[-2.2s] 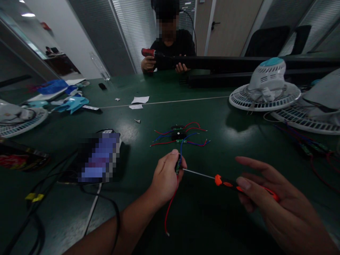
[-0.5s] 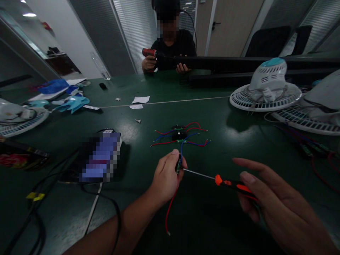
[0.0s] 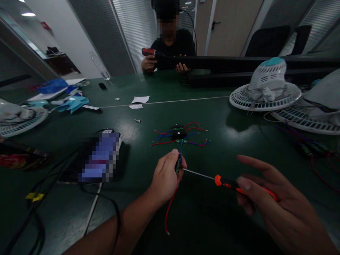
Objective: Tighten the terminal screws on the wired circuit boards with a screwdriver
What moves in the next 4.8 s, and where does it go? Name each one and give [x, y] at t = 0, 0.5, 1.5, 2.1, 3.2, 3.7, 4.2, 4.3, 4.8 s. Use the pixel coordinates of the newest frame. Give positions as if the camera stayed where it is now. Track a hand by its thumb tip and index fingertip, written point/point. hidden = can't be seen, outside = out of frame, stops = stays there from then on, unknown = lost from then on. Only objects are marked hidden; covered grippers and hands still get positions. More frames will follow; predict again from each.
orange and black screwdriver: [228, 184] [229, 182] [229, 181] [227, 183] [226, 184] [225, 182] [222, 177] [221, 175] [223, 167]
small circuit board with red and blue wires: [178, 164] [179, 164] [179, 163] [178, 163] [177, 164] [178, 163] [177, 159] [179, 158] [176, 148]
left hand: [179, 148]/[186, 165] [178, 147]/[186, 165] [178, 147]/[186, 165] [178, 147]/[185, 164] [178, 147]/[185, 164] [178, 147]/[186, 164] [180, 153]/[187, 161] [184, 151]/[190, 157] [181, 151]/[181, 145]
right hand: [239, 176]/[235, 159] [241, 179]/[238, 161] [236, 178]/[235, 161] [234, 176]/[229, 165] [232, 175]/[230, 162] [226, 182]/[226, 168] [222, 179]/[214, 176] [222, 178]/[214, 174] [225, 168]/[217, 166]

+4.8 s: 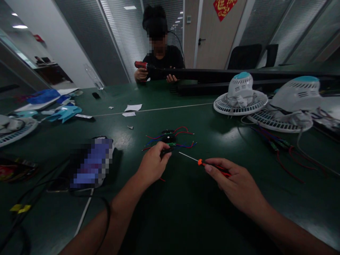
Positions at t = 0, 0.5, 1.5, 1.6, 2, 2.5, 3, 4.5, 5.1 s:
orange and black screwdriver: [205, 164] [200, 165] [246, 136] [264, 133] [274, 137] [253, 132] [190, 158] [206, 182] [207, 183]
small circuit board with red and blue wires: [283, 144] [283, 144] [283, 144] [280, 144] [269, 143] [253, 142] [183, 168] [168, 162] [168, 162]
left hand: [170, 153]/[170, 148] [170, 154]/[172, 150] [191, 183]/[190, 180] [191, 182]/[192, 178] [188, 177]/[190, 178] [188, 169]/[191, 171] [186, 159]/[190, 168] [164, 146]/[174, 166] [165, 146]/[175, 166]
right hand: [206, 165]/[202, 164] [204, 171]/[194, 163] [242, 138]/[239, 133] [256, 136]/[255, 130] [270, 139]/[270, 135] [236, 140]/[235, 136] [182, 161]/[181, 164] [211, 187]/[198, 181] [211, 187]/[198, 182]

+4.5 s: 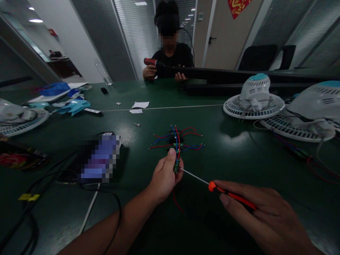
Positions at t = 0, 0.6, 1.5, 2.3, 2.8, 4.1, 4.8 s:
orange and black screwdriver: [218, 189] [218, 189] [215, 184] [218, 182] stops
left hand: [174, 147]/[182, 168] [174, 147]/[183, 168] [178, 150]/[183, 168] stops
right hand: [223, 194]/[208, 187] [223, 194]/[208, 187] [215, 185]/[219, 205] [221, 173]/[210, 180] [221, 179]/[215, 173] [223, 179]/[223, 163] [226, 176]/[221, 165]

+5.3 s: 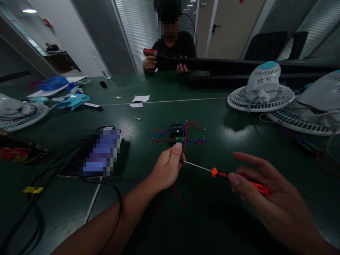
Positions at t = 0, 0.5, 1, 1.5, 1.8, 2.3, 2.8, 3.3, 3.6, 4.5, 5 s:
right hand: [229, 173]/[230, 158] [232, 170]/[224, 159] [228, 173]/[230, 158] [233, 169]/[228, 156] [229, 170]/[229, 154] [236, 166]/[226, 158] [229, 170]/[229, 155] [240, 164]/[225, 160] [231, 168]/[227, 157] [231, 168]/[225, 160] [228, 168]/[228, 158]

